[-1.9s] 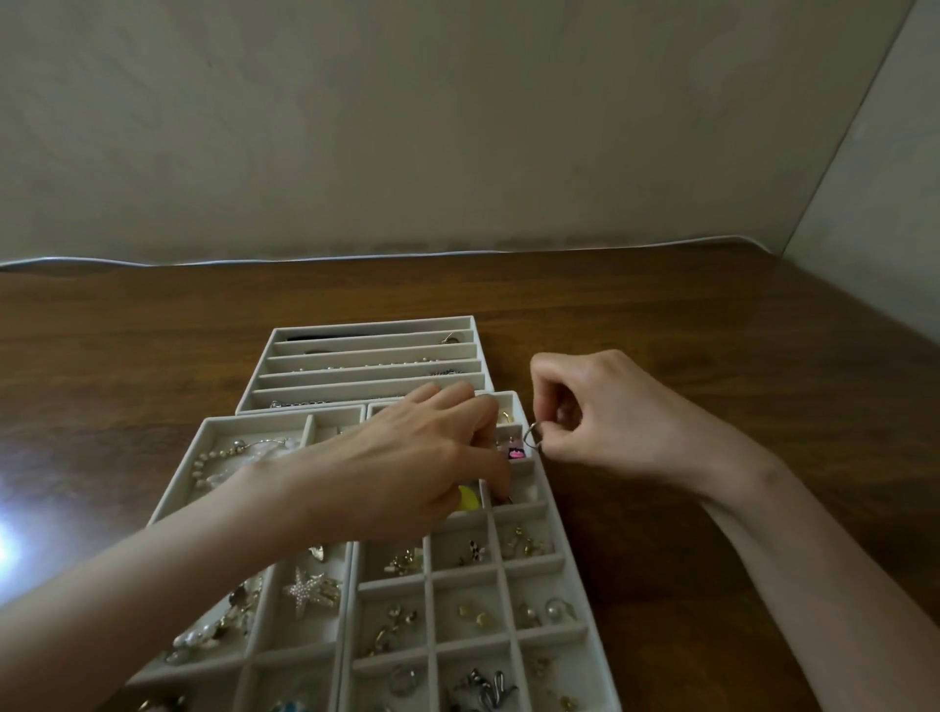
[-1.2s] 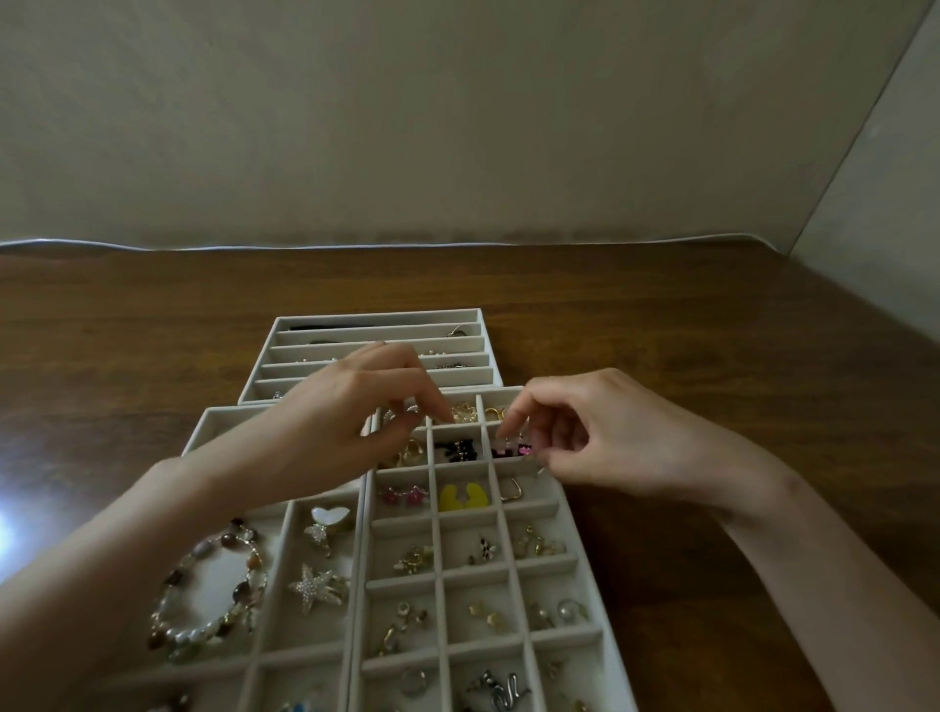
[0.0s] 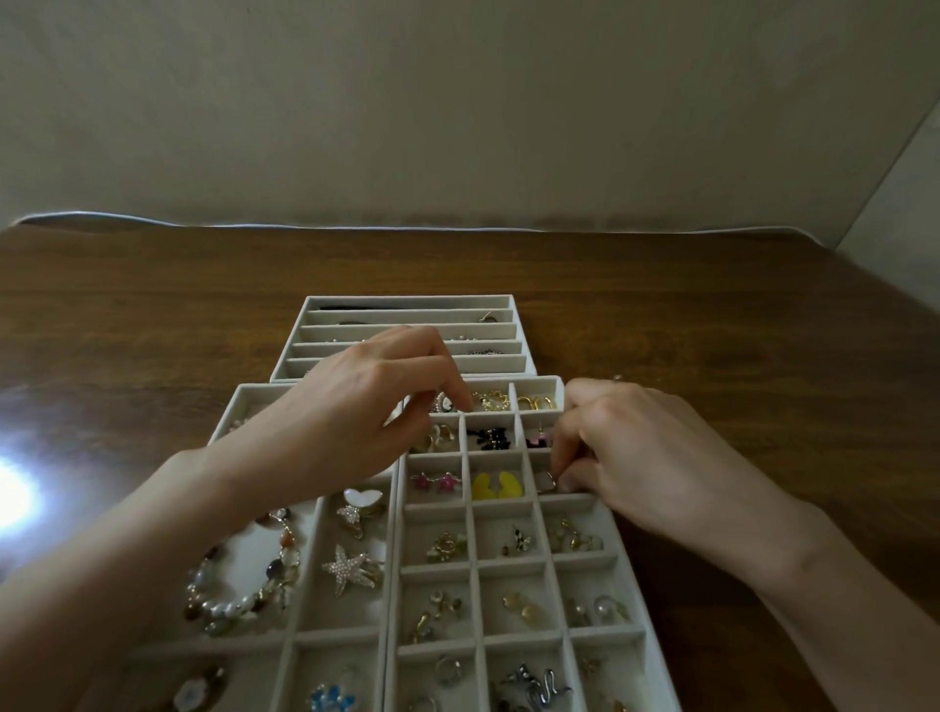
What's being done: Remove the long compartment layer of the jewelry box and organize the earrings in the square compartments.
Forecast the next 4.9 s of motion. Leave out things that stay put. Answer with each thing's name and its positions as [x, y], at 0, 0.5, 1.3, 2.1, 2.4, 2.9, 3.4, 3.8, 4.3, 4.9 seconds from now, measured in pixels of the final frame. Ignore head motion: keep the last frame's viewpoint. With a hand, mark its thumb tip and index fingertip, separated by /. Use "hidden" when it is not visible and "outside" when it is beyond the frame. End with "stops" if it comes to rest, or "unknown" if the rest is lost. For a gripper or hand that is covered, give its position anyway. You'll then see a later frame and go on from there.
small gold drop earring: [582, 539] [582, 539] [582, 539] hidden hidden [579, 539] [595, 496] [591, 470] [563, 422] [549, 401]
left hand: [438, 392]/[474, 404] [439, 394]/[477, 406] [436, 396]/[480, 411] [443, 408]/[481, 422] [446, 413]/[483, 424] [450, 414]/[487, 425] [489, 493]/[565, 518] [537, 518]/[575, 530] [582, 450]/[559, 417] [558, 422]/[543, 394]
right hand: [539, 466]/[529, 463] [522, 460]/[534, 452] [548, 465]/[541, 466] [544, 528]/[550, 520] [547, 507]/[562, 510] [541, 529]/[549, 514] [574, 482]/[578, 477] [582, 465]/[587, 466] [562, 425]/[568, 429] [553, 422]/[550, 396]

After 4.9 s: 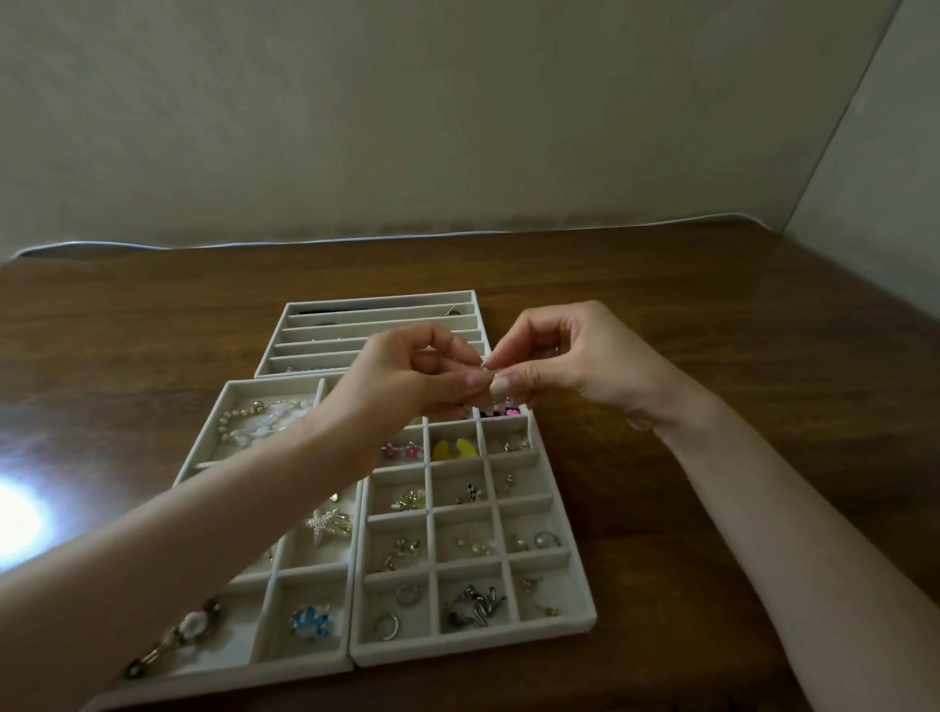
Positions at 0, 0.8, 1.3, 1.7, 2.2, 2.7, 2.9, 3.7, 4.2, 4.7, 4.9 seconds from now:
small gold drop earring: [486, 370] [494, 401] [521, 459] [531, 483] [512, 477] [518, 482] stops
black-and-white checkered earring: [461, 499] [461, 499] [461, 499] [461, 499] [461, 499] [461, 499] [461, 499] hidden hidden [459, 496] [458, 466]
left hand: [492, 385]/[483, 366] [496, 405]/[485, 381] [509, 441]/[501, 430] [424, 353]/[429, 360] [406, 363]/[412, 368] [439, 432]/[449, 435] [442, 431]/[451, 434] [445, 479]/[438, 473] [461, 488]/[452, 473] [476, 487]/[474, 484] [465, 457]/[455, 451]
right hand: [492, 388]/[489, 367] [507, 405]/[491, 391] [525, 455]/[515, 445] [513, 485]/[502, 481] [495, 468]/[492, 465] [519, 464]/[486, 483] [533, 449]/[497, 469] [443, 476]/[437, 470] [463, 475]/[470, 478] [490, 383]/[493, 384] [500, 386]/[501, 386]

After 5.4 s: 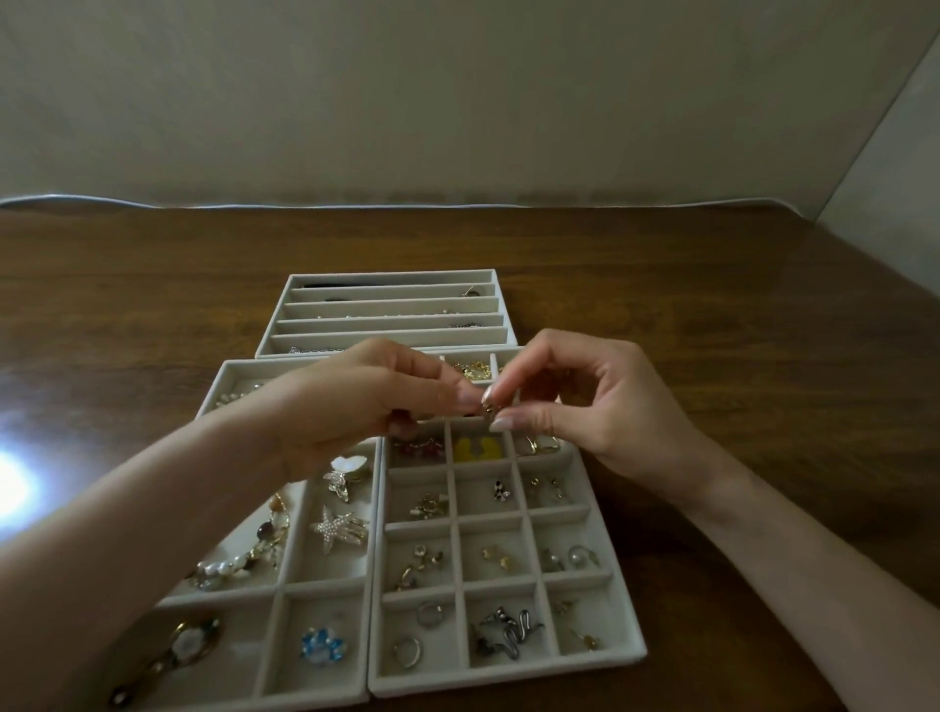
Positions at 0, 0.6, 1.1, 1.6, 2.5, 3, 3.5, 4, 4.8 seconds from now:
black-and-white checkered earring: [488, 404] [507, 380] [493, 385] [500, 379] [490, 497] [482, 493] [474, 490] stops
gold and pearl wreath earring: [433, 504] [433, 504] [433, 504] [433, 504] [433, 504] [433, 504] [433, 504] [435, 501] [433, 478]
gold and pearl wreath earring: [419, 511] [419, 511] [419, 511] [419, 511] [419, 511] [419, 511] [419, 511] [419, 508] [414, 452]
left hand: [486, 418]/[487, 428] [518, 408]/[501, 387] [502, 408]/[491, 373] [507, 394]/[494, 375] [506, 487]/[519, 489] [510, 463]/[512, 458] [453, 454]/[449, 444] [449, 481]/[455, 481] [427, 475]/[426, 472]
right hand: [491, 425]/[487, 398] [519, 397]/[510, 372] [512, 401]/[496, 383] [512, 402]/[514, 385] [556, 351]/[539, 344] [556, 350]/[538, 343] [548, 360]/[532, 355] [547, 363]/[528, 360] [520, 370]/[498, 364]

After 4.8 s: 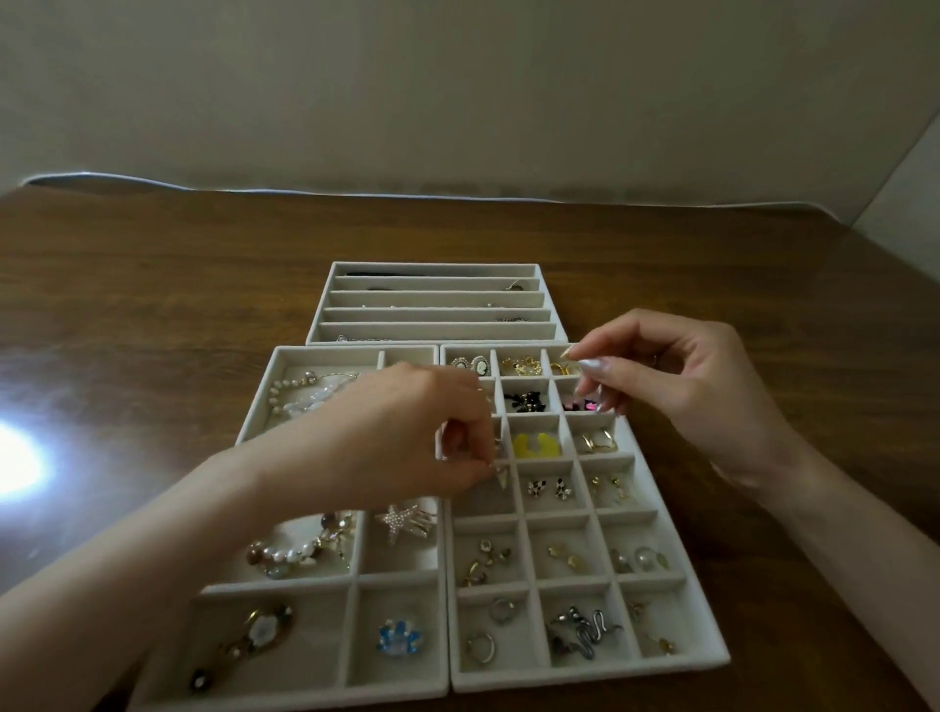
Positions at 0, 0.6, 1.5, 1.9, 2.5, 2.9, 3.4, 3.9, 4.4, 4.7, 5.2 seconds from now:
gold and pearl wreath earring: [499, 473] [491, 381] [500, 383] [498, 388] [496, 374] [499, 380] [499, 382] [501, 387] [469, 469] [465, 504] [463, 504]
gold and pearl wreath earring: [482, 446] [482, 401] [479, 409] [472, 415] [467, 407] [469, 411] [473, 412] [447, 415] [430, 391] [430, 383] [434, 393]
left hand: [492, 469]/[491, 466] [486, 394]/[487, 395] [500, 413]/[500, 398] [509, 396]/[498, 408] [496, 385]/[496, 399] [496, 388]/[497, 401] [499, 390]/[499, 398] [474, 389]/[487, 397] [451, 359]/[454, 367] [447, 351]/[453, 361] [457, 360]/[459, 370]
right hand: [586, 367]/[567, 360] [492, 401]/[495, 367] [511, 400]/[499, 372] [502, 406]/[492, 372] [516, 406]/[494, 360] [510, 392]/[497, 370] [516, 385]/[498, 360] [507, 393]/[503, 376] [473, 467]/[468, 458] [466, 510]/[457, 502] [465, 497]/[457, 497]

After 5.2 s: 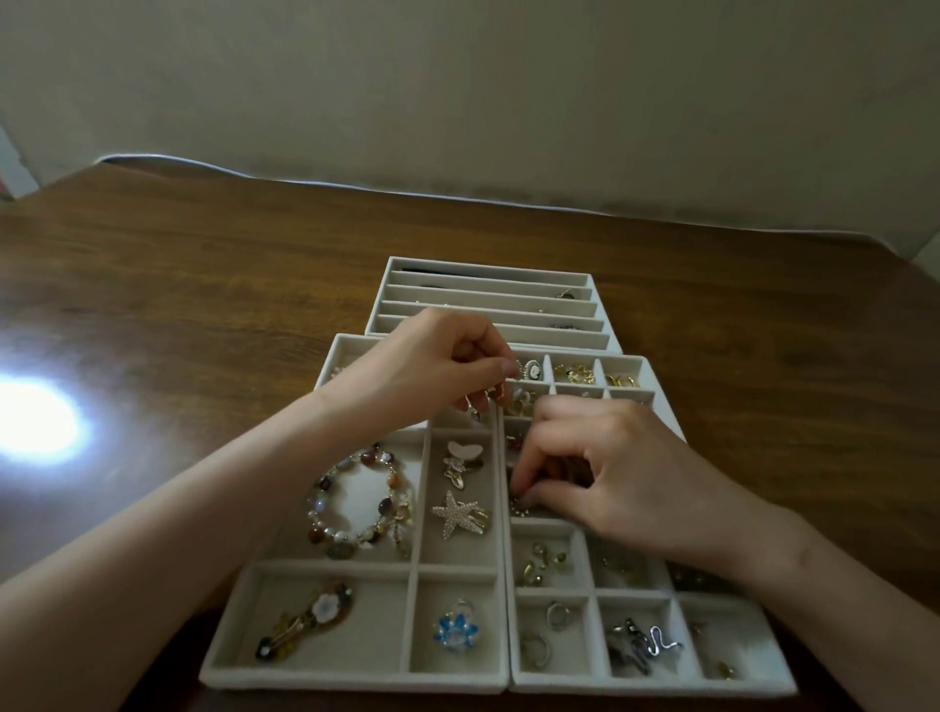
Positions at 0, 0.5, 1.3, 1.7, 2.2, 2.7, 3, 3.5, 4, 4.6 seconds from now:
gold and pearl wreath earring: [492, 392] [494, 388] [546, 384] [556, 384] [559, 378] [572, 371] [570, 375] [562, 382] [560, 395] [555, 418]
left hand: [516, 362]/[518, 372] [533, 361]/[506, 365] [536, 393]/[536, 383] [548, 383]/[557, 385] [549, 379]/[561, 384] [560, 394]/[564, 384] [561, 375]/[563, 384] [570, 374]/[562, 382] [563, 385]/[555, 370] [563, 391]/[566, 387]
right hand: [518, 498]/[512, 497] [541, 501]/[531, 509] [545, 409]/[552, 373] [555, 394]/[565, 380] [564, 379]/[572, 372] [589, 363]/[577, 360] [584, 370]/[575, 367] [574, 382]/[563, 365] [572, 384]/[561, 369] [556, 421]/[555, 409]

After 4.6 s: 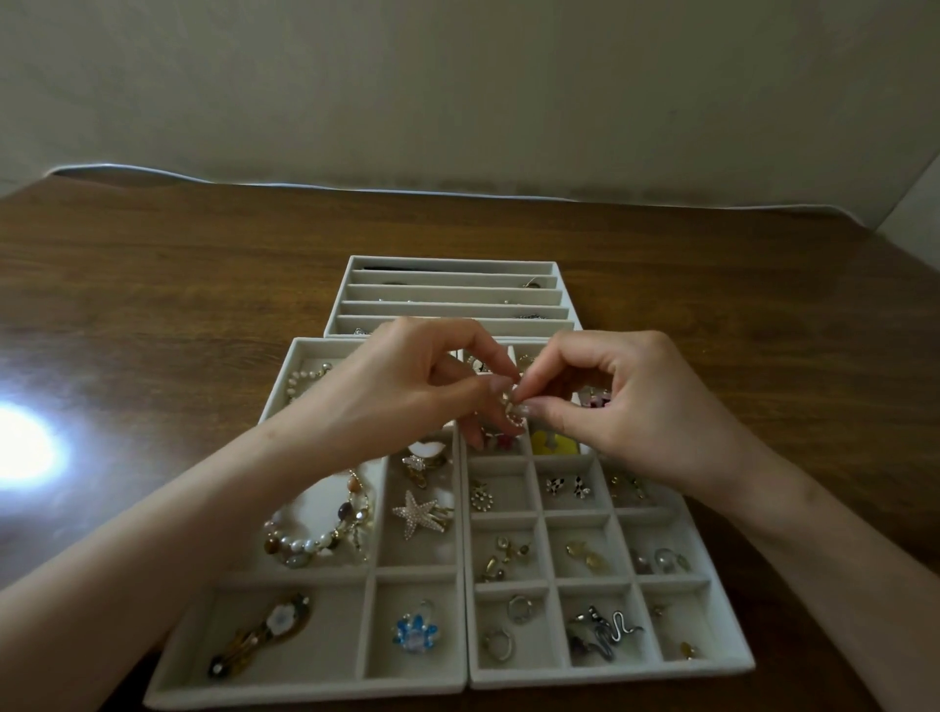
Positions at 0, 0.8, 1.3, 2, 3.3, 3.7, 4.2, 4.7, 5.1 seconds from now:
gold and pearl wreath earring: [514, 410] [510, 468] [503, 500] stops
gold bead dangle earring: [492, 568] [492, 568] [492, 568] [492, 568] [492, 568] [492, 568] [486, 567] [497, 485] [506, 452]
left hand: [518, 382]/[522, 378] [493, 361]/[498, 374] [492, 365]/[497, 376] [496, 367]/[500, 380] [513, 380]/[504, 398] [513, 381]/[507, 398] [517, 387]/[510, 403] [479, 491]/[512, 457] [499, 453]/[506, 430]
right hand: [514, 413]/[510, 401] [507, 468]/[497, 465] [501, 500]/[494, 498] [498, 494]/[489, 503] [501, 578]/[540, 569] [481, 560]/[501, 549] [495, 585]/[477, 572] [499, 499]/[507, 487] [502, 498]/[509, 468]

